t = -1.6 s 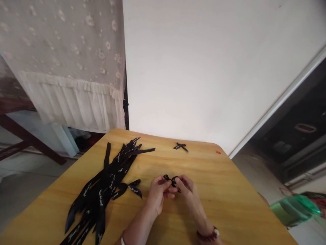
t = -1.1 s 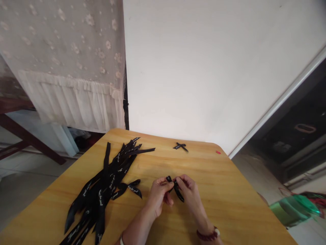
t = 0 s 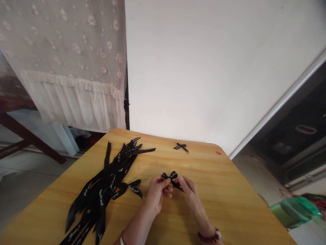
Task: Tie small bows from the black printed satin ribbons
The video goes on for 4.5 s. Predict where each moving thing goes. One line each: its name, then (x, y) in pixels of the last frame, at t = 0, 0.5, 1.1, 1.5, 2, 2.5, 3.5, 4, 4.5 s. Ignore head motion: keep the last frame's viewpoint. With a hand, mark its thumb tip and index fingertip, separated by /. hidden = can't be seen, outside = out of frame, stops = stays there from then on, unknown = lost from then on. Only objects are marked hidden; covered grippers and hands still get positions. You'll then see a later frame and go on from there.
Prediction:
black printed satin ribbon bow: (170, 178) (169, 177) (174, 180) (173, 180) (174, 182) (175, 183) (174, 181) (171, 178) (171, 177)
right hand: (179, 177)/(175, 184) (173, 182)/(175, 190) (175, 182)/(174, 182) (174, 182)/(175, 185) (182, 176)/(177, 181) (178, 181)/(180, 188) (180, 179)/(180, 185) stops

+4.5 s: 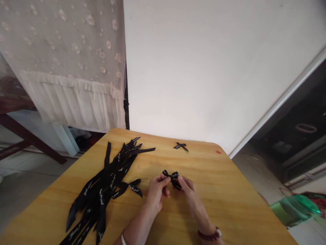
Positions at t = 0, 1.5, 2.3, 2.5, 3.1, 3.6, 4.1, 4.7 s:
left hand: (172, 178)/(168, 181) (176, 183)/(173, 182) (174, 179)/(170, 181) (172, 178)/(167, 180) (174, 179)/(170, 178) (175, 180)/(171, 181) stops
right hand: (178, 177)/(175, 184) (176, 180)/(178, 185) (182, 174)/(176, 183) (173, 182)/(175, 189) (182, 175)/(176, 178) (177, 179)/(178, 183) stops

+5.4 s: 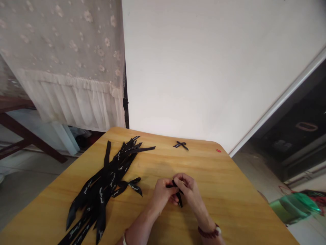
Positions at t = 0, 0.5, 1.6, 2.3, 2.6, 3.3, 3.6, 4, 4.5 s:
black printed satin ribbon bow: (175, 186) (176, 187) (173, 179) (173, 181) (176, 177) (171, 176) (169, 176) (171, 176) (173, 178)
left hand: (181, 187)/(182, 188) (181, 188)/(183, 188) (176, 180)/(172, 181) (171, 174)/(171, 180) (168, 172)/(171, 174) (174, 178)/(172, 180) (172, 177)/(170, 179) (173, 178)/(170, 181) (175, 179)/(171, 181)
right hand: (175, 179)/(175, 183) (173, 181)/(174, 185) (175, 177)/(176, 184) (175, 178)/(176, 183) (180, 175)/(180, 180) (181, 174)/(176, 181) (174, 180)/(175, 187) stops

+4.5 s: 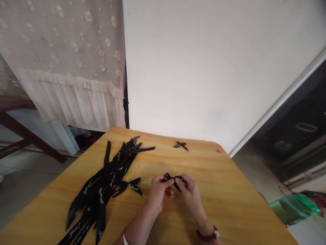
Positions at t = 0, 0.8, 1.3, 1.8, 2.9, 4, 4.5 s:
black printed satin ribbon bow: (173, 178) (179, 176) (175, 177) (173, 180) (174, 180) (174, 180) (171, 177)
right hand: (175, 178)/(176, 184) (182, 176)/(181, 180) (178, 178)/(179, 181) (180, 176)/(181, 186) (173, 181)/(177, 188) (177, 177)/(178, 185) (179, 176)/(175, 185)

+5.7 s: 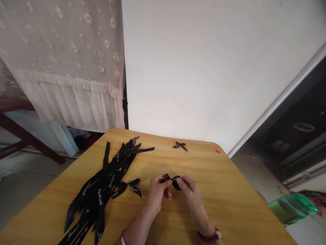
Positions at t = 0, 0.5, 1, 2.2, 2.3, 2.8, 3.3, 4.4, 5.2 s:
black printed satin ribbon bow: (171, 179) (173, 180) (172, 181) (178, 180) (178, 180) (179, 179) (174, 180) stops
left hand: (173, 179)/(170, 182) (175, 182)/(172, 180) (171, 175)/(171, 179) (172, 180)/(171, 177) (171, 180)/(171, 178) (167, 174)/(165, 172) (176, 183)/(173, 183) stops
right hand: (177, 178)/(177, 185) (177, 179)/(178, 185) (177, 179)/(178, 185) (180, 178)/(181, 181) (181, 178)/(182, 181) (181, 177)/(181, 179) (175, 180)/(177, 182) (175, 180)/(176, 185) (178, 178)/(178, 185)

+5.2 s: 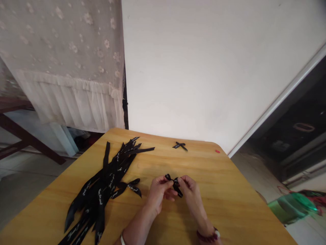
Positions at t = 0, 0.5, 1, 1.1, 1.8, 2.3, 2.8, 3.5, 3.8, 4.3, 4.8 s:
left hand: (175, 181)/(172, 183) (174, 180)/(171, 184) (171, 178)/(168, 173) (172, 178)/(169, 174) (174, 180)/(170, 180) (174, 179)/(173, 178) (170, 174)/(169, 179) (165, 171)/(168, 178) (171, 174)/(169, 180) stops

